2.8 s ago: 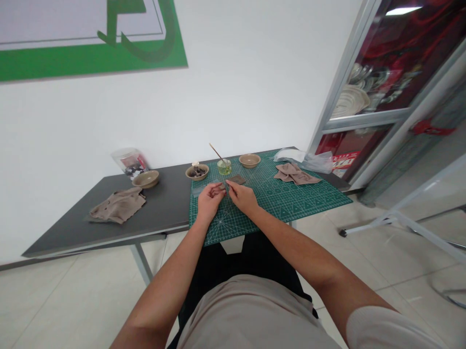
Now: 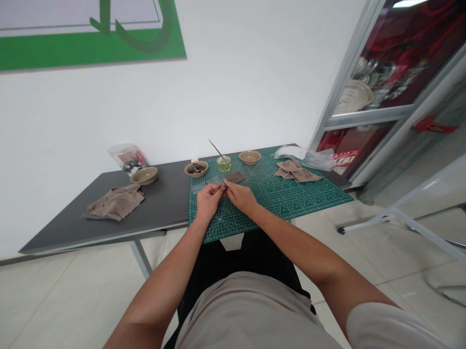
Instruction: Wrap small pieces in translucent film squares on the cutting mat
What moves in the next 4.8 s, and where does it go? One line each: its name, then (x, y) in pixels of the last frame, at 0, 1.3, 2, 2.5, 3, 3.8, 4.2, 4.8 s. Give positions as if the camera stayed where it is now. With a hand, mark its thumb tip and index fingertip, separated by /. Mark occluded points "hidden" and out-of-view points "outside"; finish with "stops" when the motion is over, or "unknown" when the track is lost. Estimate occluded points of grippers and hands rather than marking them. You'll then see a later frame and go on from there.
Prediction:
right hand: (228, 190)/(222, 181) (231, 186)/(226, 183) (227, 187)/(222, 186) (226, 188)/(225, 187) stops

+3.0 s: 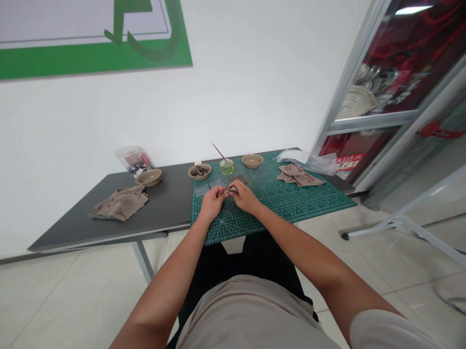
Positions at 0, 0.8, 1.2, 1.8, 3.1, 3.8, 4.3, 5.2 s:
left hand: (227, 194)/(228, 192) (228, 194)/(228, 193) (228, 195)/(228, 193) (227, 194)/(228, 193) (226, 193)/(227, 191) (228, 195)/(229, 193) (225, 189)/(222, 186) (224, 190)/(220, 186)

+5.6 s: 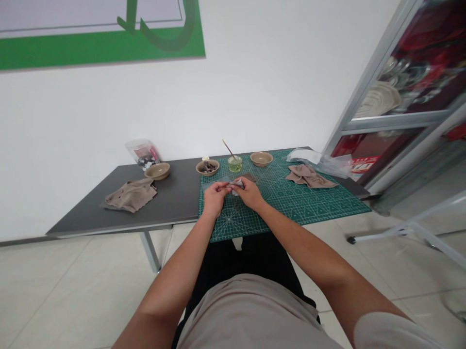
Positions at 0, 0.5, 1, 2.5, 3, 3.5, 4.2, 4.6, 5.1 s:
small dark piece: (227, 186) (228, 186) (228, 186) (231, 187) (233, 187) (238, 195) (236, 198) stops
translucent grey film square: (235, 187) (236, 187) (236, 186) (239, 196) (240, 196) (243, 200) (240, 202) stops
left hand: (231, 189)/(228, 184) (232, 188)/(229, 184) (232, 189)/(230, 185) (234, 187)/(232, 187) (234, 187)/(235, 188) (240, 202)/(242, 199) stops
right hand: (232, 186)/(233, 186) (232, 186)/(234, 186) (233, 186)/(234, 185) (236, 188)/(233, 185) (238, 189)/(236, 186) (240, 192)/(240, 187) (240, 200)/(238, 200) stops

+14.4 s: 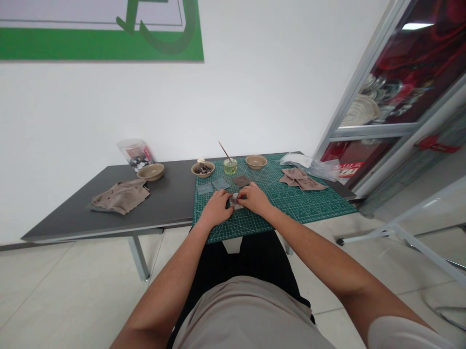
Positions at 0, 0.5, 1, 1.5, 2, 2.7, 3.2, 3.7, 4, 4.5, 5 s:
small dark piece: (232, 199) (232, 198) (232, 199) (231, 199) (231, 198) (231, 199) (231, 199) (230, 199) (223, 195) stops
translucent grey film square: (236, 203) (236, 202) (235, 203) (236, 204) (236, 203) (235, 204) (234, 204) (236, 201) (236, 200) (238, 194) (237, 191)
left hand: (233, 206)/(234, 197) (233, 206)/(234, 197) (232, 206)/(234, 198) (233, 206)/(234, 198) (233, 207)/(234, 197) (232, 206)/(234, 199) (232, 205)/(234, 196) (230, 203)/(234, 199) (225, 197)/(225, 193) stops
right hand: (238, 200)/(239, 201) (237, 201)/(237, 202) (234, 201)/(234, 202) (234, 200)/(233, 202) (236, 198)/(236, 200) (233, 202)/(232, 203) (233, 201)/(231, 200) (233, 204)/(239, 196) (235, 203)/(240, 195) (240, 197)/(234, 189) (240, 194)/(238, 187)

